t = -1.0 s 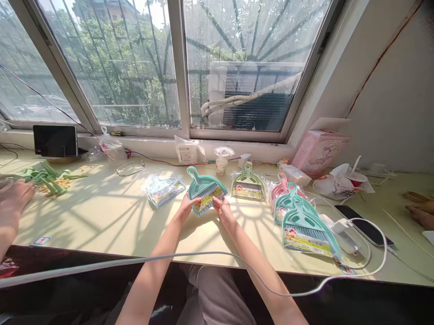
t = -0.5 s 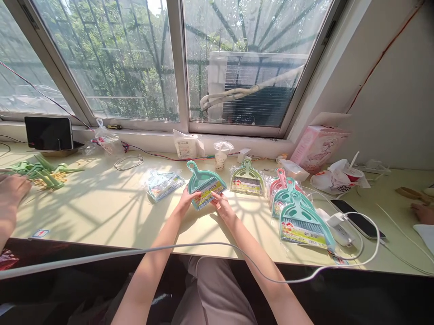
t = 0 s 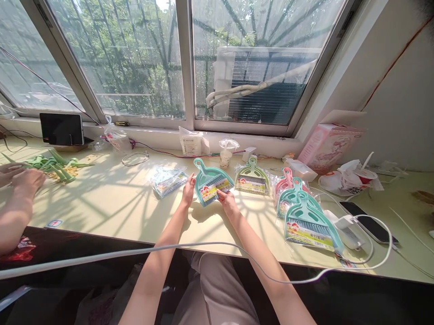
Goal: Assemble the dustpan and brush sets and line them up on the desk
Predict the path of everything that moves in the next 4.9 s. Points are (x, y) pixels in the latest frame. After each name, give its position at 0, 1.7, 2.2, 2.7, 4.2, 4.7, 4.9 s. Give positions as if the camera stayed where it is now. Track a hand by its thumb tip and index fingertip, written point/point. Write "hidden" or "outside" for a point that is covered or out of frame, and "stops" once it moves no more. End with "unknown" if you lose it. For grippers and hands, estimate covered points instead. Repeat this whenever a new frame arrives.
teal dustpan and brush set: (213, 183) (224, 179) hidden hidden (213, 183) (218, 179) (216, 180)
clear plastic bag: (163, 177) (192, 179) (191, 177) (194, 176) (205, 168) (218, 172) (216, 174)
left hand: (198, 178)/(197, 174) (204, 191)/(205, 186) (198, 190)/(203, 189) (194, 186)/(198, 187) (201, 181)/(192, 176) (215, 186)/(211, 180) unknown
right hand: (215, 189)/(218, 187) (228, 183)/(230, 177) unknown

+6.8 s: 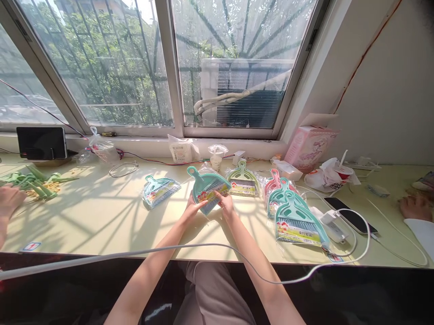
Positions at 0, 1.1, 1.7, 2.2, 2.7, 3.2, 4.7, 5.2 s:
left hand: (209, 200)/(201, 186) (212, 201)/(206, 192) (212, 199)/(207, 194) (208, 195)/(202, 191) (207, 197)/(201, 193) (204, 195)/(197, 191) (199, 202)/(196, 200) (202, 197)/(197, 187)

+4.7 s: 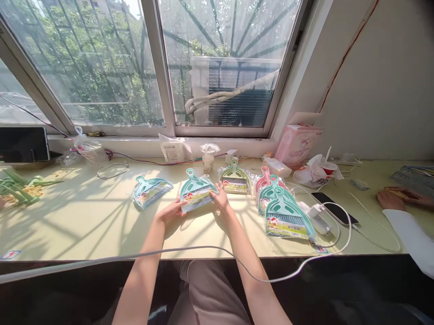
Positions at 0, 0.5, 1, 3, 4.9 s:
teal dustpan and brush set: (197, 191) (198, 189) (177, 191) (149, 190) (149, 190)
lime green dustpan: (235, 178) (235, 178) (235, 178) (191, 183) hidden
lime green hand brush: (235, 177) (235, 177) (235, 177) (191, 182) hidden
colorful paper label card: (235, 187) (235, 187) (235, 187) (197, 190) (207, 193)
clear plastic bag: (197, 192) (198, 190) (177, 192) (149, 191) (149, 191)
clear plastic bag: (235, 179) (235, 179) (235, 179) (194, 188) (141, 184)
left hand: (191, 202)/(188, 200) (194, 197)/(189, 187) (166, 195)/(161, 193) (182, 184)/(179, 179) unknown

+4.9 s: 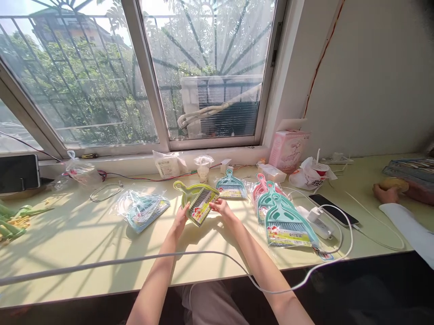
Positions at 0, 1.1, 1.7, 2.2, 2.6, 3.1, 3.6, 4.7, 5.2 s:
lime green dustpan: hidden (203, 209) (203, 211) (203, 212) (183, 210) (194, 220) (178, 202) (201, 214) (193, 207)
lime green hand brush: hidden (200, 210) (202, 211) (199, 212) (204, 213) (219, 216) (215, 212) (201, 212) (193, 207)
colorful paper label card: (203, 208) (236, 216) (236, 216) (236, 216) (236, 216) (236, 216) (236, 216) (236, 216) (236, 208)
right hand: (206, 203)/(211, 201) (204, 199)/(206, 201) (199, 203)/(204, 205) (200, 204)/(199, 203) (203, 208)/(203, 207) (225, 205)/(222, 204) (214, 197)/(217, 200) unknown

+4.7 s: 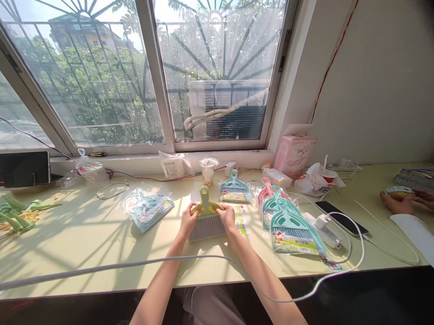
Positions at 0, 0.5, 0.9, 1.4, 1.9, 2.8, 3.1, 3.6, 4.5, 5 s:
lime green dustpan: (206, 217) (198, 209) (193, 204) (203, 218) (207, 220) (206, 216) (203, 206) (209, 201) (206, 213) (204, 215)
lime green hand brush: (206, 215) (198, 209) (193, 205) (203, 219) (207, 218) (206, 214) (202, 204) (208, 199) (205, 212) (203, 214)
colorful paper label card: (241, 219) (242, 212) (217, 215) (214, 212) (208, 230) (210, 224) (207, 214) (213, 209) (211, 219) (208, 220)
clear plastic bag: (142, 203) (142, 203) (142, 203) (142, 203) (142, 203) (142, 203) (142, 203) (144, 203) (172, 203) (186, 197)

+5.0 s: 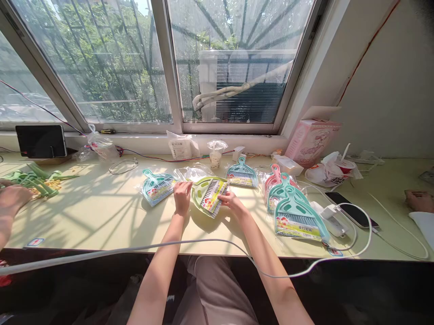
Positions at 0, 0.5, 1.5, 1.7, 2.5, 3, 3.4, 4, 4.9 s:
lime green dustpan: (209, 194) (211, 184) (217, 179) (217, 178) (220, 180) (221, 179) (228, 178) (218, 179) (217, 181)
lime green hand brush: (208, 193) (210, 182) (217, 178) (216, 177) (220, 179) (220, 178) (228, 177) (217, 178) (216, 180)
colorful paper label card: (214, 198) (214, 189) (221, 186) (220, 185) (222, 187) (223, 186) (229, 185) (220, 186) (221, 188)
clear plastic bag: (192, 175) (198, 173) (215, 175) (215, 175) (219, 177) (219, 178) (228, 178) (218, 180) (217, 183)
left hand: (191, 184)/(196, 184) (193, 179)/(186, 171) (215, 192)/(203, 177) (211, 189)/(198, 177) unknown
right hand: (215, 196)/(216, 194) (215, 190)/(217, 190) (219, 188)/(222, 189) (218, 188)/(221, 189) (223, 185)/(223, 182) (222, 186)/(224, 186) (229, 183)/(230, 184) (219, 188)/(223, 189) (218, 187)/(222, 188)

